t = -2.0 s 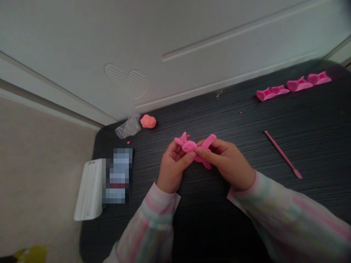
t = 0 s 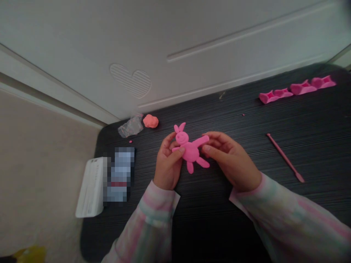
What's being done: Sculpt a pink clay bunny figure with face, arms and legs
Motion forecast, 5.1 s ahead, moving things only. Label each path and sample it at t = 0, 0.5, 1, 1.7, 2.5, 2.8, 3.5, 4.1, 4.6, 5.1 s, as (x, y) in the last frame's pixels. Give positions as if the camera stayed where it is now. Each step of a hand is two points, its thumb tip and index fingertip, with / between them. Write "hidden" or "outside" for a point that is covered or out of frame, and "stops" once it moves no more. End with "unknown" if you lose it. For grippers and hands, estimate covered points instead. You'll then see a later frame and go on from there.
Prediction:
pink clay bunny: (190, 150) (185, 155) (186, 151) (187, 151) (187, 149) (186, 149) (185, 147) (194, 152) (197, 175) (195, 172)
left hand: (186, 149)/(177, 134) (183, 151)/(176, 133) (185, 151)/(176, 132) (188, 151)/(178, 132) (187, 150)/(177, 132) (186, 149)/(174, 132) (186, 148)/(174, 132) (194, 154)/(181, 135) (194, 182)/(175, 157) (205, 197)/(211, 181)
right hand: (202, 149)/(202, 137) (196, 158)/(193, 149) (197, 157)/(194, 152) (198, 157)/(193, 154) (197, 154)/(197, 150) (199, 153)/(198, 146) (206, 144)/(205, 138) (220, 133)/(219, 128) (231, 132)/(230, 127) (298, 182)/(283, 169)

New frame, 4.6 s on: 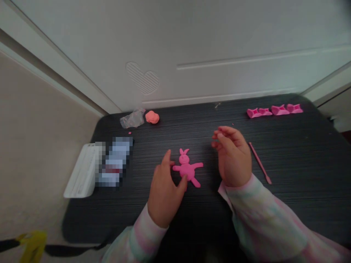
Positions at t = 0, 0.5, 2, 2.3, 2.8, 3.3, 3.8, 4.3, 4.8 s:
pink plastic clay knife: hidden (242, 184) (204, 164) (204, 164) (203, 164) (207, 168) (203, 159) (200, 162) (202, 164)
left hand: (184, 175)/(170, 151) (191, 187)/(198, 174) (204, 189)/(200, 170) (203, 189)/(201, 170) (203, 189)/(200, 170) (204, 190)/(201, 169) (206, 192)/(204, 172) (206, 191)/(203, 170) (205, 190)/(202, 169)
right hand: (219, 134)/(219, 130) (261, 174)/(253, 165) (209, 181)/(205, 167) (208, 182)/(203, 167) (209, 181)/(203, 165) (212, 181)/(206, 167) (212, 162)/(206, 158) (211, 167)/(203, 162) (214, 167)/(205, 163)

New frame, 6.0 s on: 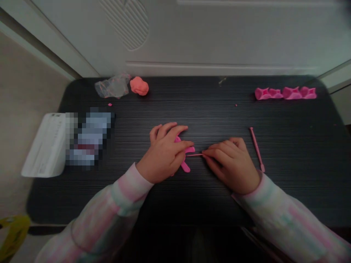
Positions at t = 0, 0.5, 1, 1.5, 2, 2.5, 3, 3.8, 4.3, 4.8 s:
pink plastic clay knife: (197, 154) (196, 152) (196, 154) (196, 152) (198, 151) (199, 152) (201, 151) (198, 152) (201, 152) (204, 150)
right hand: (205, 157)/(203, 156) (205, 156)/(202, 154) (204, 158)/(202, 157) (205, 156)/(204, 155) (207, 154)/(205, 154) (207, 155)/(205, 154) (210, 154)/(208, 153) (206, 156)/(204, 154) (209, 155)/(208, 154) (213, 153)/(208, 152)

